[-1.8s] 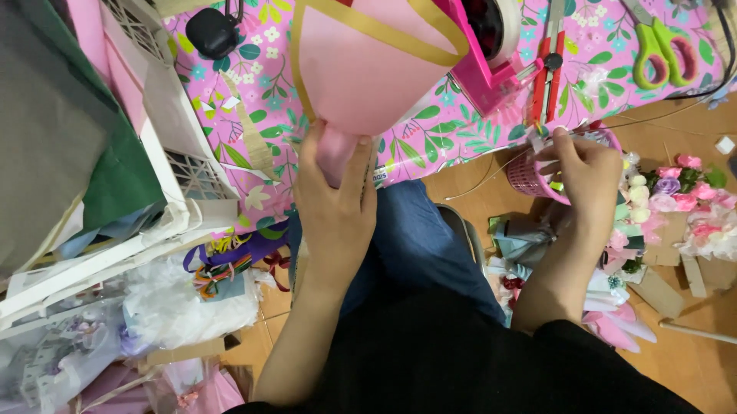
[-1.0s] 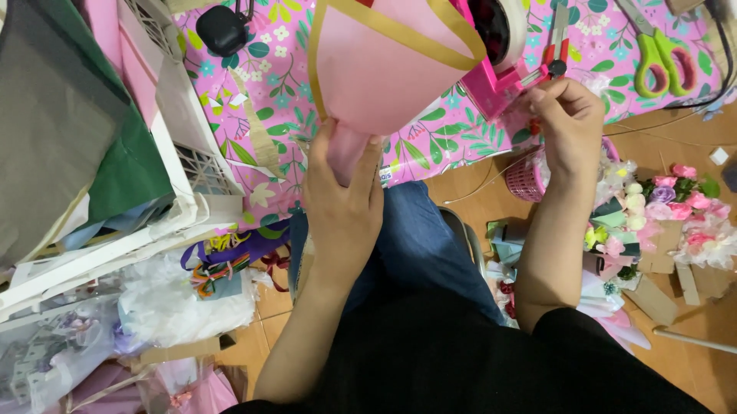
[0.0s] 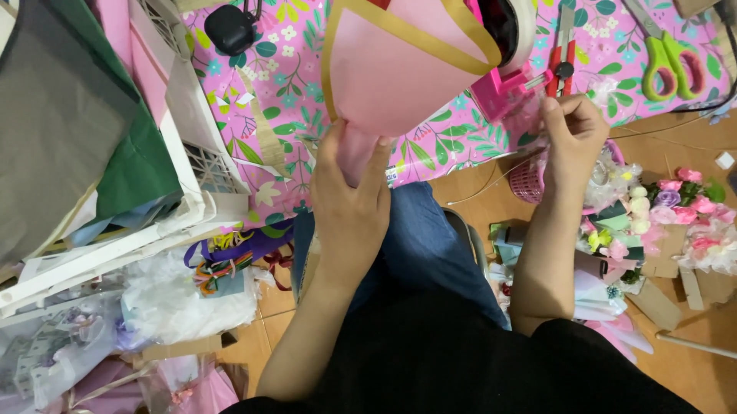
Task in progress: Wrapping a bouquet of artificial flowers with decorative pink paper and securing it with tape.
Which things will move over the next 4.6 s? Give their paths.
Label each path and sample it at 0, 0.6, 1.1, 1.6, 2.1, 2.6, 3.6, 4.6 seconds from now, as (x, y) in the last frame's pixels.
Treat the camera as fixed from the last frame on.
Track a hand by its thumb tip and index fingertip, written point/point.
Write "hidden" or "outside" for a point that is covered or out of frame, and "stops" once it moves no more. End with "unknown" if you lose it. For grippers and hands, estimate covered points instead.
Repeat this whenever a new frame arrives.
satin rose bouquet with pink wrap and cardboard base: (377, 103) (379, 104) (381, 107) (380, 109) (381, 118) (381, 118) (377, 118) (379, 112)
strip of clear tape: (537, 108) (527, 109) (531, 104) (538, 180) (465, 208) (403, 230) (390, 248) (392, 193)
left hand: (366, 162)/(385, 135) (370, 165)/(386, 137) (389, 149)/(350, 120) (361, 167)/(388, 140) (393, 161)/(352, 128) (385, 159)/(384, 143) (399, 160)/(350, 130) (384, 158)/(384, 144)
right hand: (547, 98)/(548, 121) (539, 96)/(547, 120) (541, 99)/(547, 118) (572, 184)/(566, 183) (411, 245)/(403, 246) (415, 225)/(408, 207) (400, 242)/(409, 212) (383, 244)/(399, 166)

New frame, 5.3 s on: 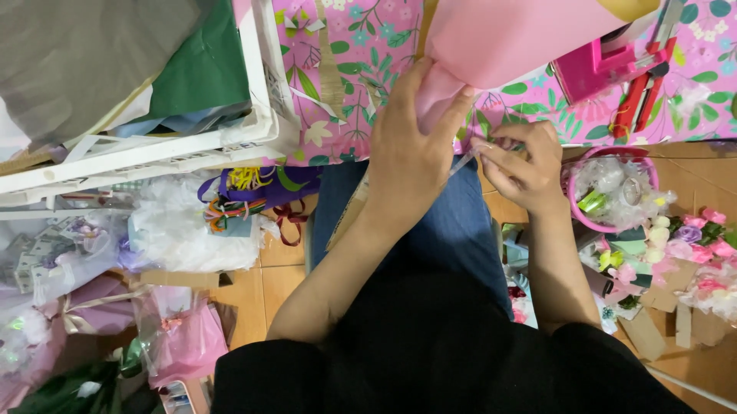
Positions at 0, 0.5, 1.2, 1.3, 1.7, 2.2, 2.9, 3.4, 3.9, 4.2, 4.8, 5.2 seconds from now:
satin rose bouquet with pink wrap and cardboard base: (472, 55) (472, 55) (471, 58) (471, 57) (475, 59) (484, 66) (485, 59) (472, 63) (455, 68) (460, 64) (483, 66) (492, 61)
strip of clear tape: (463, 161) (500, 147) (449, 156) (448, 155) (454, 177) (482, 204) (431, 84) (437, 76) (453, 87) (463, 93) (481, 104) (487, 107)
left hand: (445, 113)/(466, 83) (439, 119)/(466, 88) (450, 127)/(464, 90) (464, 126)/(458, 92) (441, 120)/(468, 95) (457, 113)/(476, 100) (467, 120)/(471, 103) (479, 128)/(454, 89) (475, 124)/(441, 87) (476, 126)/(476, 92) (456, 113)/(475, 107) (463, 114)/(484, 101)
right hand: (487, 145)/(474, 143) (529, 156)/(522, 148) (458, 159)/(446, 162) (462, 158)/(450, 163) (459, 200)/(468, 196) (504, 211)/(502, 205) (457, 102)/(445, 87) (457, 86)/(471, 68) (491, 74)/(488, 85) (466, 64)/(498, 82) (491, 117)/(501, 103) (501, 107)/(501, 113)

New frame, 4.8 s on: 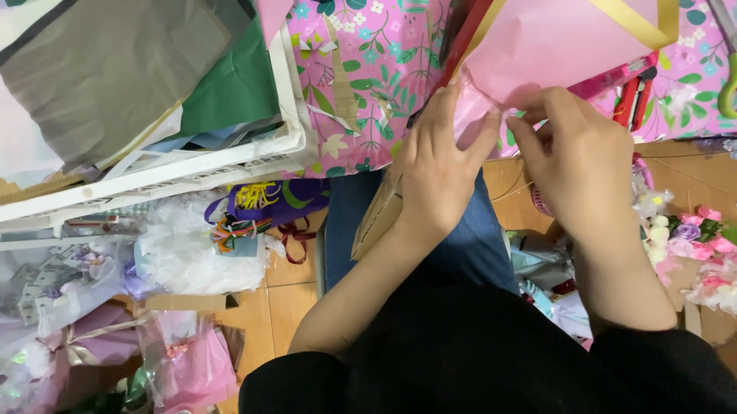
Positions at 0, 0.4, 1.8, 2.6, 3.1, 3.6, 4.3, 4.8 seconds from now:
satin rose bouquet with pink wrap and cardboard base: (497, 71) (506, 66) (492, 56) (503, 56) (508, 63) (471, 106) (491, 92) (482, 110)
strip of clear tape: (497, 106) (503, 109) (485, 109) (466, 119) (520, 101) hidden hidden hidden
left hand: (472, 116)/(492, 108) (480, 116)/(501, 103) (472, 110)/(480, 89) (471, 108)/(498, 83) (468, 120)/(491, 105) (458, 131)/(488, 111) (481, 125)/(487, 116) (485, 123)/(493, 113)
right hand: (508, 117)/(517, 104) (515, 108)/(517, 113) (499, 103)/(509, 100) (478, 100)/(475, 102) (530, 99)/(546, 107) (456, 69)/(481, 71) (466, 46)/(461, 45) (457, 43)/(433, 27)

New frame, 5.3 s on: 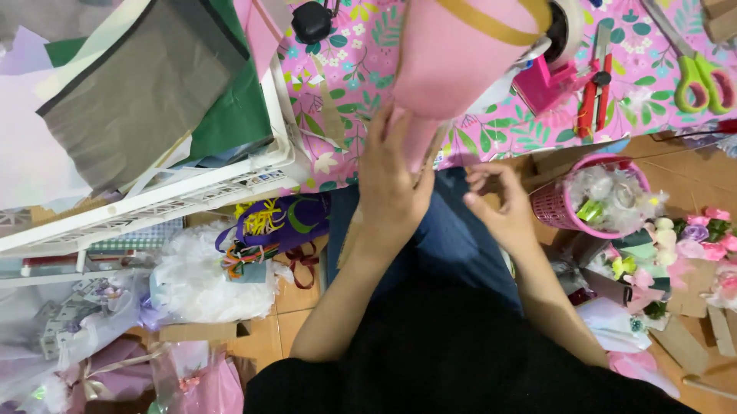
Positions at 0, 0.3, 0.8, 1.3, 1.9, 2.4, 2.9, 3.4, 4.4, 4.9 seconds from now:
satin rose bouquet with pink wrap and cardboard base: (435, 94) (437, 127) (451, 149) (504, 129) (517, 146) (513, 151) (501, 127) (466, 143) (448, 146) (436, 151)
left hand: (426, 149)/(402, 109) (424, 204)/(349, 153) (394, 202)/(337, 148) (412, 188)/(376, 164) (431, 191)/(443, 179) (412, 177)/(408, 167) (442, 180)/(417, 145) (411, 176)/(404, 162) (398, 174)/(390, 170) (388, 179)/(380, 171)
right hand: (468, 193)/(475, 164) (437, 208)/(450, 159) (451, 217)/(469, 181) (510, 200)/(528, 163) (540, 211)/(541, 173) (523, 210)/(534, 174) (519, 191)/(519, 163) (488, 192)/(480, 163) (468, 204)/(459, 171) (451, 205)/(449, 164)

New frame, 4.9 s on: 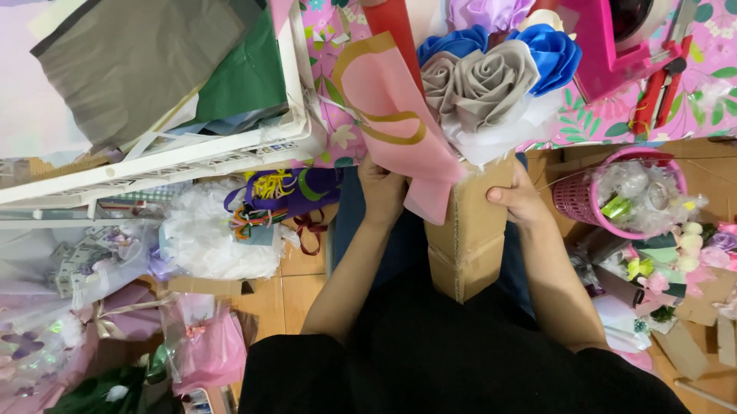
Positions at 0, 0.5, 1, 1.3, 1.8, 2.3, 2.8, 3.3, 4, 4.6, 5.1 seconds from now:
satin rose bouquet with pink wrap and cardboard base: (466, 132) (459, 141) (475, 131) (479, 144) (485, 144) (516, 122) (539, 132) (536, 135) (551, 117) (482, 135) (498, 145)
left hand: (409, 158)/(401, 148) (410, 163)/(401, 142) (429, 190)/(416, 152) (439, 194)/(424, 167) (452, 188)/(425, 155) (425, 177)/(362, 98) (445, 196)/(448, 173) (430, 192)/(452, 175) (399, 157)/(371, 116) (441, 182)/(422, 150) (451, 186)/(441, 172)
right hand: (476, 195)/(478, 148) (473, 213)/(486, 155) (472, 202)/(502, 155) (473, 198)/(516, 145) (470, 186)/(556, 129) (496, 165)/(542, 120) (535, 171)/(567, 106) (530, 174)/(581, 101) (526, 159)/(583, 103) (484, 189)/(579, 130) (657, 158)/(689, 146)

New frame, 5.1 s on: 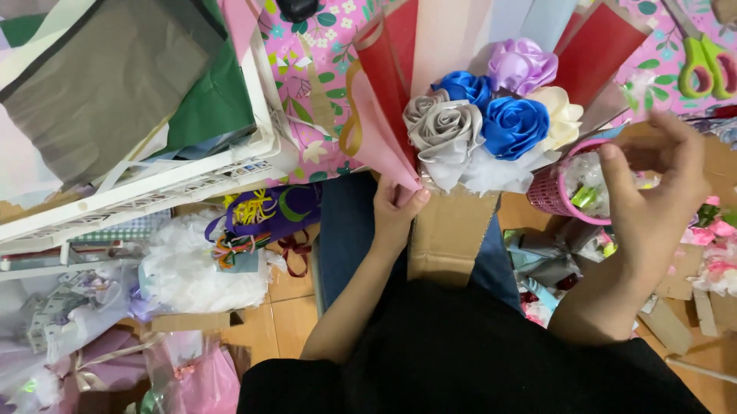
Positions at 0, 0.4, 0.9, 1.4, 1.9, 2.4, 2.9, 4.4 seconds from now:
satin rose bouquet with pink wrap and cardboard base: (463, 147) (411, 136) (443, 123) (450, 109) (480, 115) (507, 113) (419, 133) (409, 63)
left hand: (424, 190)/(414, 178) (429, 200)/(366, 161) (450, 176)/(423, 137) (443, 170)/(423, 127) (478, 194)/(445, 131) (490, 186)/(445, 131) (400, 198)/(369, 158) (571, 80)/(558, 67)
right hand: (600, 144)/(626, 131) (416, 250)/(448, 166) (435, 222)/(435, 180) (467, 212)/(461, 165) (449, 222)/(476, 160) (483, 224)/(549, 169) (456, 192)/(476, 141) (572, 50)/(568, 69)

